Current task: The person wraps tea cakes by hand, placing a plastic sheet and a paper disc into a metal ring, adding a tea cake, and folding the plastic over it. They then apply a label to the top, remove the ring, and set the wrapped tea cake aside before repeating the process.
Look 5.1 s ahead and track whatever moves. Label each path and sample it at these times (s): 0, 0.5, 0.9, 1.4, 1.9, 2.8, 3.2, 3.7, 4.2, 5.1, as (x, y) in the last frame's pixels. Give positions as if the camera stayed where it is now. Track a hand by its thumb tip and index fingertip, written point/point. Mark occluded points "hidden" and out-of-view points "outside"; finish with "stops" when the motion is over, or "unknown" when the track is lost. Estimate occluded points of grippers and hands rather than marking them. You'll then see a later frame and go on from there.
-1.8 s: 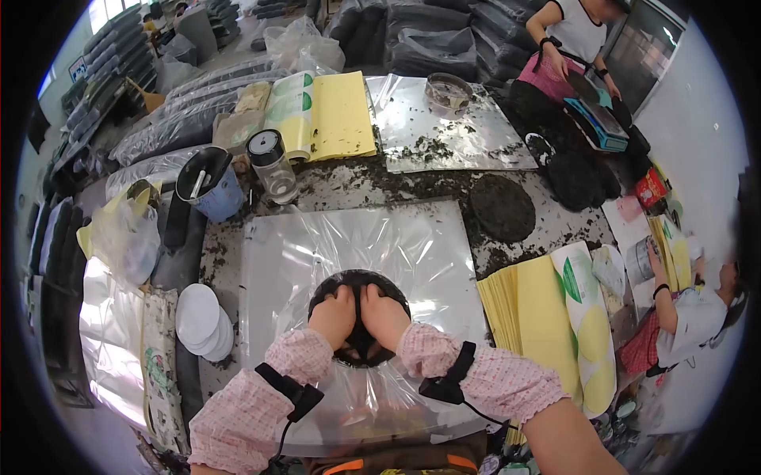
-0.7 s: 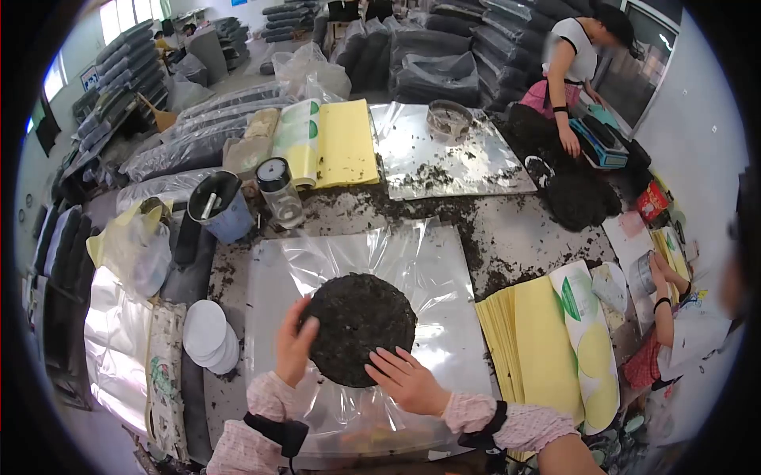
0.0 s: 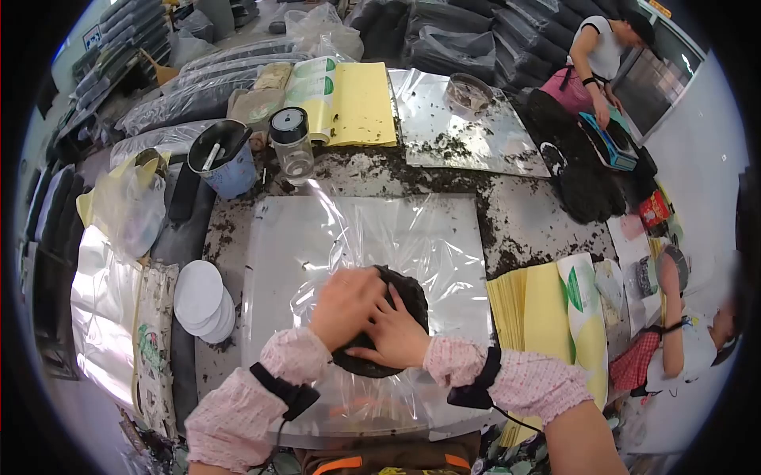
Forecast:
clear plastic sheet: (369, 316) (369, 316) (369, 316) (369, 316) (375, 305) (389, 290) (381, 302) (372, 311) stops
left hand: (370, 302)/(380, 284) (302, 224)/(293, 214) (340, 221)/(325, 185) (340, 417)/(340, 399) (391, 385)/(381, 338) (400, 333)/(378, 282) (396, 328)/(383, 294) (390, 339)/(383, 293) (401, 337)/(390, 293) (396, 334)/(396, 298)
right hand: (349, 352)/(346, 309) (351, 350)/(344, 304) (352, 351)/(343, 303) (352, 349)/(343, 303) (397, 326)/(397, 319) (384, 333)/(380, 306) (400, 279)/(391, 256) (383, 321)/(386, 315) (486, 288)/(488, 283) (434, 344)/(452, 306)

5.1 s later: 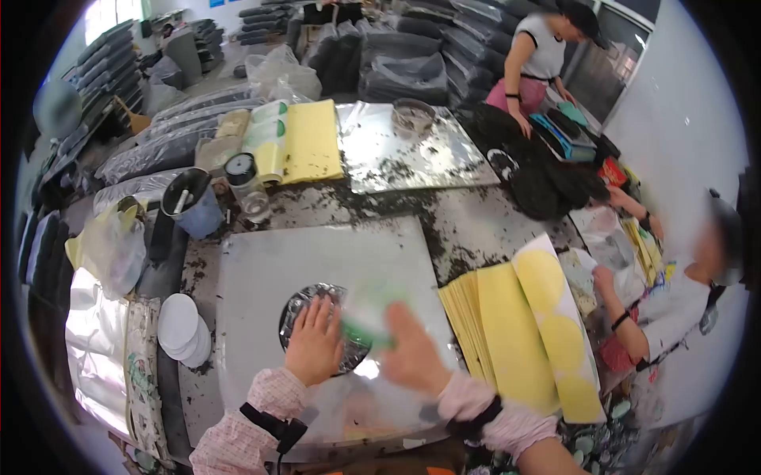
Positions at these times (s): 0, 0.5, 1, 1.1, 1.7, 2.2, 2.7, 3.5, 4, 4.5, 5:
metal ring mold: (326, 330) (326, 330) (326, 330) (326, 330) (342, 372) (346, 371) (328, 380) (281, 402) (328, 319) stops
dark round tea cake: hidden hidden hidden hidden (486, 233) (486, 233) (486, 233) (486, 233) (486, 233) (479, 228) (462, 219)
round green and white label: (373, 313) (317, 325) (322, 324) (323, 329) (329, 329) hidden hidden hidden hidden hidden hidden
white paper disc: hidden hidden hidden hidden (177, 322) (177, 322) (177, 322) (177, 322) (178, 316) (181, 318) (206, 291)
left hand: (347, 343)/(342, 310) (333, 342)/(331, 314) (323, 316)/(323, 292) (357, 353)/(349, 312) (289, 338)/(287, 329) (213, 451)/(215, 444) (245, 422)/(238, 414) (223, 415)/(225, 415) (186, 340)/(185, 334) (188, 343)/(184, 341) (201, 321)/(202, 312)
right hand: (380, 349)/(393, 312) (317, 328)/(324, 288) (322, 328)/(321, 311) (332, 280)/(334, 269) (377, 342)/(368, 327) (382, 351)/(379, 334) (355, 421)/(366, 406) (330, 431)/(332, 414) (399, 459)/(381, 452) (506, 240)/(510, 234) (491, 224)/(499, 213)

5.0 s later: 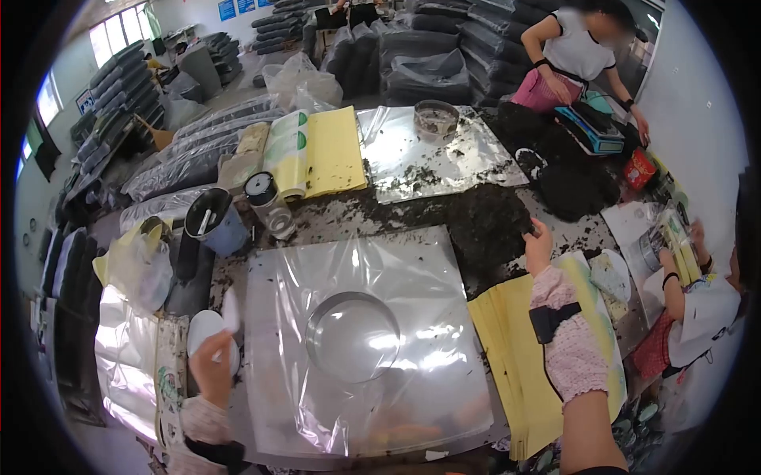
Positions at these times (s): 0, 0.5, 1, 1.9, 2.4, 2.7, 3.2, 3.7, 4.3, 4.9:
dark round tea cake: (491, 226) (352, 330) (355, 338) (355, 338) hidden hidden hidden hidden hidden hidden
dark round tea cake: hidden (482, 233) (482, 233) (486, 226) (349, 344) (354, 337) (358, 336) (357, 331) (358, 342) (358, 342)
clear plastic sheet: (359, 340) (359, 340) (359, 340) (359, 340) (359, 340) (359, 340) (359, 340) (359, 340) (359, 340) (364, 316)
left hand: (227, 342)/(227, 334) (335, 360)/(317, 325) (342, 371)/(339, 309) (353, 358)/(357, 321) (310, 330)/(302, 307) (322, 327)/(315, 308) (364, 361)/(368, 309) (341, 306)/(345, 297) (264, 362)/(257, 350) (356, 361)/(342, 337)
right hand: (520, 231)/(528, 218) (394, 316)/(395, 295) (370, 345)/(362, 303) (447, 234)/(457, 215) (371, 395)/(354, 369) (332, 368)/(329, 321) (341, 366)/(341, 331) (348, 331)/(352, 287) (384, 359)/(384, 322) (365, 353)/(375, 319)

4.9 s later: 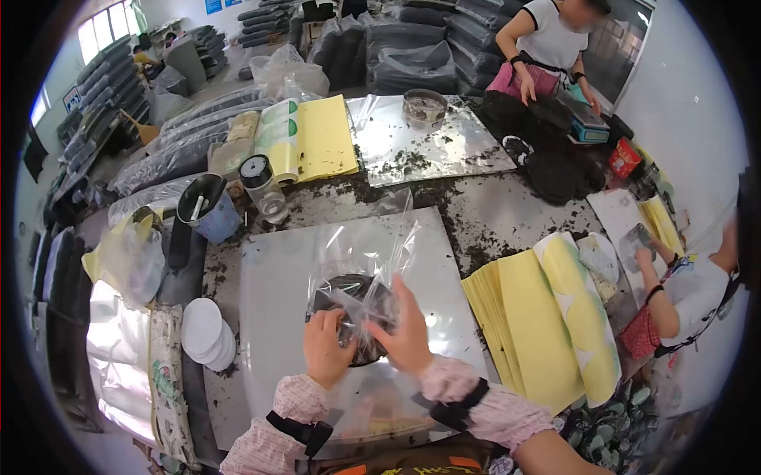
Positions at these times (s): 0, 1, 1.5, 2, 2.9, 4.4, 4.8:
metal ring mold: (353, 322) (353, 322) (353, 322) (353, 322) (353, 322) (377, 346) (372, 361)
dark round tea cake: (353, 321) (353, 321) (353, 321) (353, 321) (353, 321) (353, 321) (270, 362)
clear plastic sheet: (360, 297) (357, 321) (358, 323) (356, 323) (357, 323) (363, 322) (270, 362)
round green and white label: hidden hidden hidden (604, 367) (525, 302) (364, 325) (267, 367)
yellow label backing sheet: (584, 313) (584, 313) (579, 308) (549, 319) hidden hidden hidden
left hand: (357, 340)/(342, 315) (350, 324)/(349, 301) (372, 331)/(353, 297) (366, 334)/(356, 297) (371, 330)/(358, 297) (349, 350)/(340, 323) (229, 364)/(227, 348)
right hand: (366, 329)/(375, 295) (361, 327)/(360, 319) (557, 275)/(569, 267) (574, 372)/(585, 358) (490, 331)/(504, 301) (419, 318)/(408, 300) (414, 341)/(409, 325)

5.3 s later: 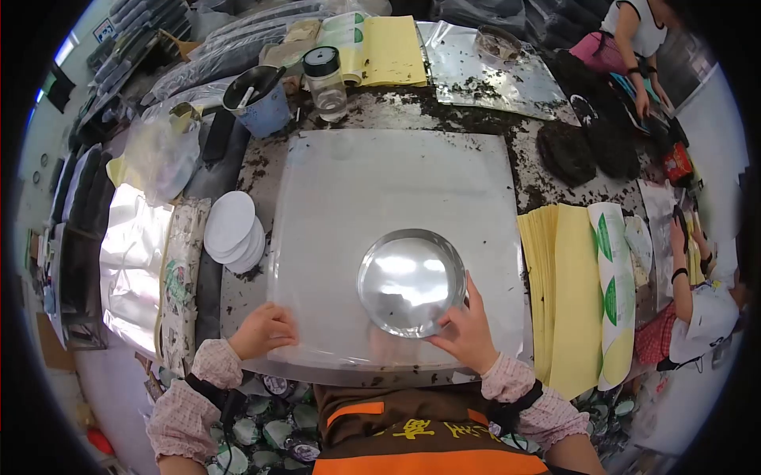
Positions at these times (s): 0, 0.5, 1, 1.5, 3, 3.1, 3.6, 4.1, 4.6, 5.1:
metal ring mold: (413, 284) (389, 307) (323, 383) (410, 233) stops
dark round tea cake: (566, 153) (566, 153) (566, 153) (566, 153) (549, 157) (547, 156) (550, 152) (424, 214) (406, 227) (407, 229)
left hand: (293, 346)/(290, 340) (293, 354)/(291, 344) (287, 311)/(284, 307) (261, 275)/(264, 272) (238, 239)/(239, 238) (238, 240)/(238, 238) (238, 238)/(238, 233) (397, 253)/(393, 215) (385, 260)/(390, 190) (406, 251)/(410, 210)
right hand: (426, 337)/(443, 323) (415, 363)/(431, 347) (377, 406)/(374, 385) (440, 372)/(432, 358) (569, 174)/(582, 175) (566, 172)/(577, 176) (573, 163)/(582, 163) (467, 220)/(475, 192) (419, 261)/(420, 191) (436, 228)/(444, 191)

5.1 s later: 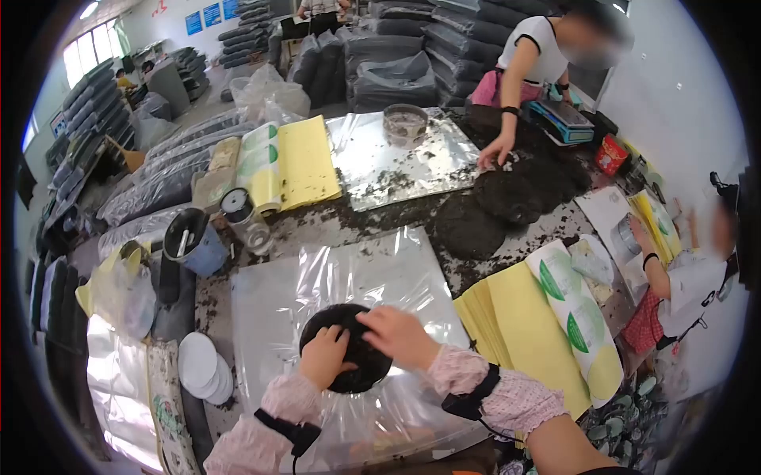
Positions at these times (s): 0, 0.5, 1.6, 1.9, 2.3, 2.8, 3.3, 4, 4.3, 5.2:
dark round tea cake: (470, 226) (437, 225) (350, 348) (354, 354) stops
clear plastic sheet: (348, 348) (348, 348) (348, 348) (350, 356) (366, 344) (362, 331) (354, 334) (354, 354) stops
round green and white label: (579, 322) (579, 322) (579, 322) (579, 322) (579, 322) (579, 322) (579, 322) (579, 322) (579, 322) (620, 326)
left hand: (352, 366)/(345, 331) (329, 337)/(318, 312) (286, 318)/(270, 299) (252, 348)/(238, 329) (342, 388)/(324, 355) (346, 375)/(336, 349) (366, 355)/(352, 330) (350, 360)/(358, 331) (377, 371)/(357, 331) (379, 373)/(358, 333)
right hand: (370, 343)/(368, 310) (458, 254)/(452, 232) (334, 377)/(325, 331) (340, 387)/(329, 341) (427, 337)/(442, 305) (368, 372)/(386, 321) (390, 287)/(390, 277) (366, 365)/(366, 357) (373, 354)/(369, 350) (629, 342)/(631, 339)

